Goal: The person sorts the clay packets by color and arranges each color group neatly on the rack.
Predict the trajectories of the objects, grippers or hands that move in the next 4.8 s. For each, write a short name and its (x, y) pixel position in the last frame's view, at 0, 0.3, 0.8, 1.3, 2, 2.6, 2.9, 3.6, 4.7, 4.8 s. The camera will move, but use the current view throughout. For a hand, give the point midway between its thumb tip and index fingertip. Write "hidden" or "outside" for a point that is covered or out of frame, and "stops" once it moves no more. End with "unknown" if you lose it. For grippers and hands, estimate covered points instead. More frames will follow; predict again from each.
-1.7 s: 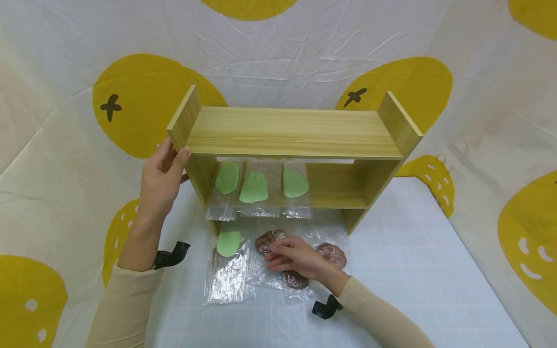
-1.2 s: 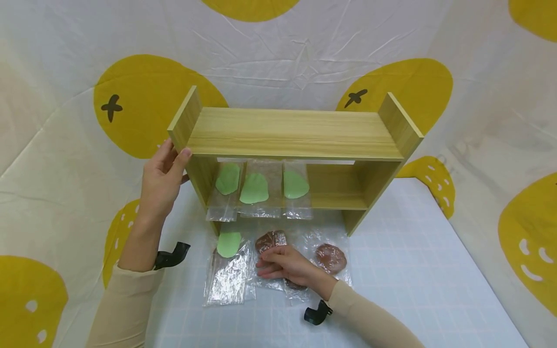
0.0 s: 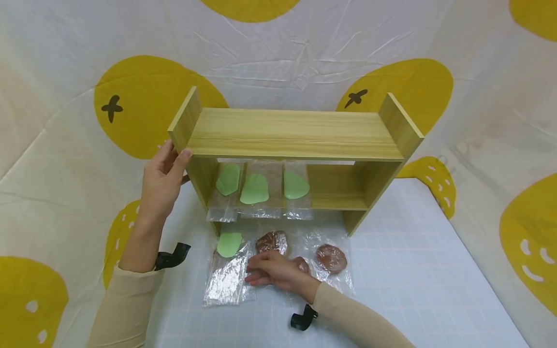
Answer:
green clay packet: (227, 265) (226, 264) (231, 263) (240, 259) (261, 261) (297, 256) (312, 253) (339, 248) (342, 224) (340, 223)
right hand: (245, 267) (239, 267) (241, 264) (254, 260) (275, 255) (310, 253) (326, 251) (357, 246) (355, 226) (354, 226)

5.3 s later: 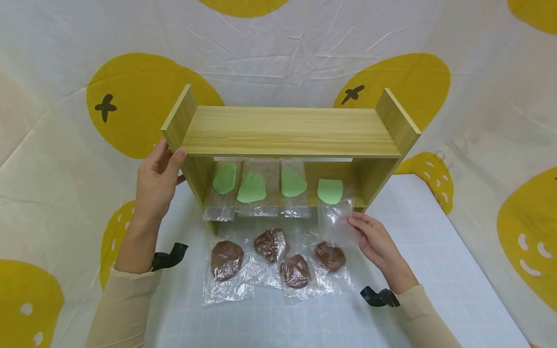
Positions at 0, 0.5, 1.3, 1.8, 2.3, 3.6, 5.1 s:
green clay packet: (332, 208) (330, 205) (330, 200) (330, 188) stops
right hand: (350, 218) (346, 218) (343, 242) (349, 224) (347, 220) (353, 241) (347, 246)

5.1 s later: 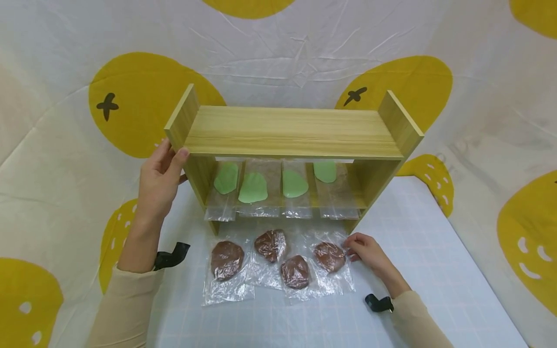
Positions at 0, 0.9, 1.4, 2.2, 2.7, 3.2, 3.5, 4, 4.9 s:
oval brown clay packet: (329, 256) (334, 253) (332, 253) (326, 250) (307, 253) (290, 269) (290, 265) (297, 230) (261, 108)
right hand: (348, 247) (349, 240) (345, 247) (339, 254) (320, 256) (304, 268) (304, 264) (314, 230) (281, 113)

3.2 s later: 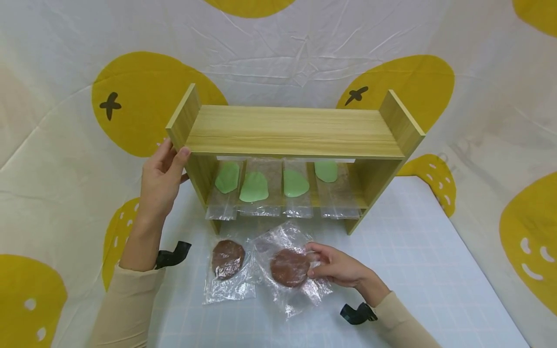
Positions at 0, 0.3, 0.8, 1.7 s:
oval brown clay packet: (290, 268) (290, 264) (298, 229) (262, 109)
right hand: (304, 268) (304, 264) (314, 229) (282, 113)

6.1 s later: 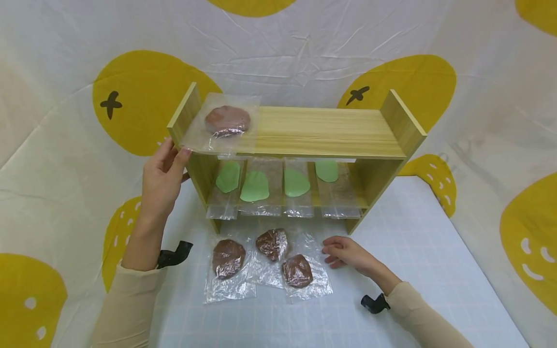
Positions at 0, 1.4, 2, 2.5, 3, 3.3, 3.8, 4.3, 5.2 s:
squarish brown clay packet: (298, 271) (295, 269) (294, 270) (293, 269) (292, 271) (289, 275) (290, 270) (297, 239) (314, 140)
right hand: (324, 249) (316, 247) (307, 265) (306, 265) (304, 264) (300, 267) (300, 260) (316, 230) (340, 137)

